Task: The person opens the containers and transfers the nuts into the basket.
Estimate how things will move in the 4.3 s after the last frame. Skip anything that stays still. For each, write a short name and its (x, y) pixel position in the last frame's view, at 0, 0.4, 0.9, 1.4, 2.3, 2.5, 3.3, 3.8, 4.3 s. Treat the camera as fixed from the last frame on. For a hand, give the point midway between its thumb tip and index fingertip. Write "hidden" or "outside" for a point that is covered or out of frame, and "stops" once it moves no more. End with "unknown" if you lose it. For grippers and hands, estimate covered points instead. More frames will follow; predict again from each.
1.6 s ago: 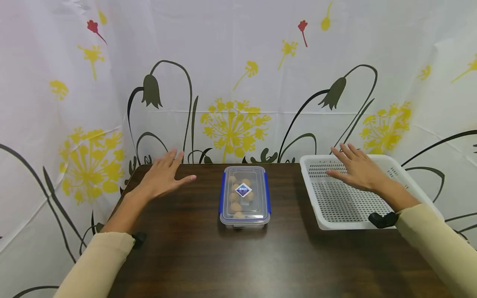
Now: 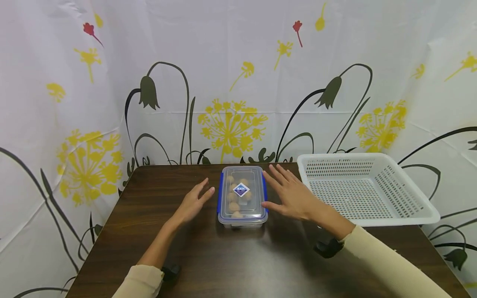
left hand: (202, 183) (205, 182) (208, 186) (211, 187) (211, 187) (209, 190) (208, 188) (227, 187) (239, 195)
right hand: (254, 188) (240, 191) (234, 188) (232, 187) (232, 187) (232, 187) (238, 186) (252, 184) (255, 186)

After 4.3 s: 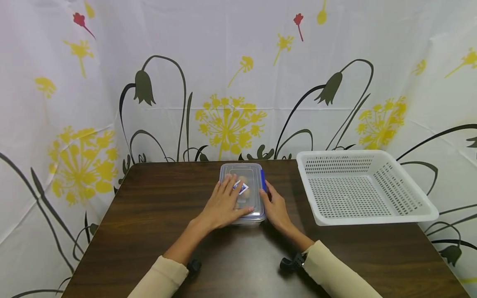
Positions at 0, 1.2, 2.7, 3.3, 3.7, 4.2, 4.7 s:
clear plastic lid with blue label: (241, 191) (241, 191) (241, 191) (240, 188) (233, 186) (212, 184) (187, 189)
left hand: (237, 193) (238, 194) (217, 201) (217, 200) (209, 196) (186, 195) (160, 200)
right hand: (253, 184) (257, 186) (249, 201) (248, 199) (241, 196) (219, 195) (193, 200)

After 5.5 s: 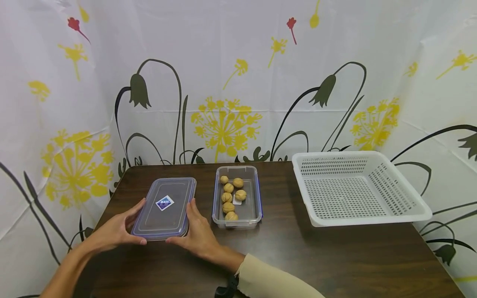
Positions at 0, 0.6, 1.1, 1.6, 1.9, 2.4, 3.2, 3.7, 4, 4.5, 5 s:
walnut: (231, 217) (231, 217) (231, 217) (231, 217) (231, 217) (231, 217) (231, 217) (231, 217) (229, 217) (231, 214) (241, 197)
left hand: (139, 217) (146, 220) (146, 221) (148, 216) (156, 208) (176, 201) (205, 201) (209, 202) stops
right hand: (169, 218) (174, 222) (174, 224) (167, 222) (177, 212) (210, 196) (228, 211) (225, 215) (222, 216) (224, 215) (233, 197)

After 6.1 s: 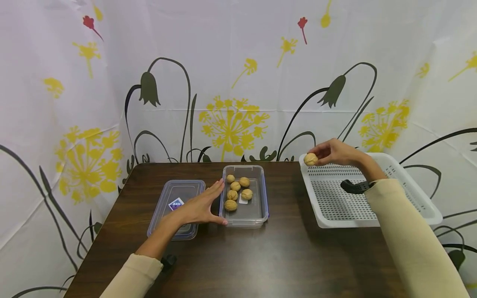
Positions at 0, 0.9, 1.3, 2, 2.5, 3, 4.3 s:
walnut: (311, 159) (330, 181) (330, 184) stops
right hand: (301, 161) (321, 183) (321, 185) (321, 177) (311, 166) (286, 166) (234, 197)

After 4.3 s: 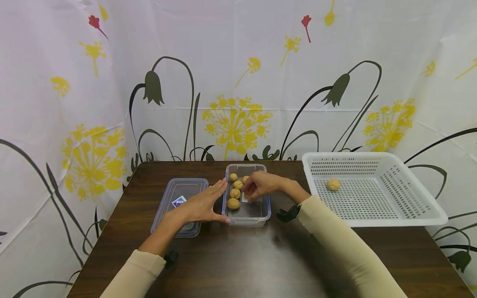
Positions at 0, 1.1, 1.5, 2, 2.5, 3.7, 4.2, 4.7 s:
walnut: (233, 204) (233, 209) (234, 210) (240, 201) (254, 187) (317, 164) (339, 166) (345, 178)
right hand: (237, 196) (226, 208) (226, 209) (232, 201) (245, 187) (307, 165) (329, 168) (335, 180)

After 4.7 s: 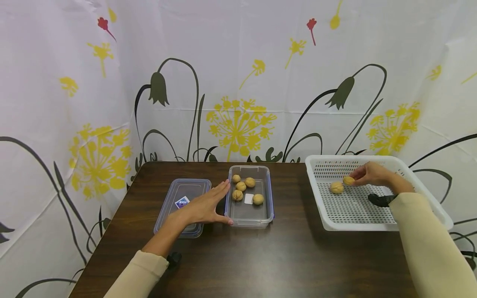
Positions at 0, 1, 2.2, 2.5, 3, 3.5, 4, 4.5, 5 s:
right hand: (339, 182) (338, 179) (287, 167) (272, 170) (252, 180) (247, 192) (246, 198) (244, 201) (245, 196)

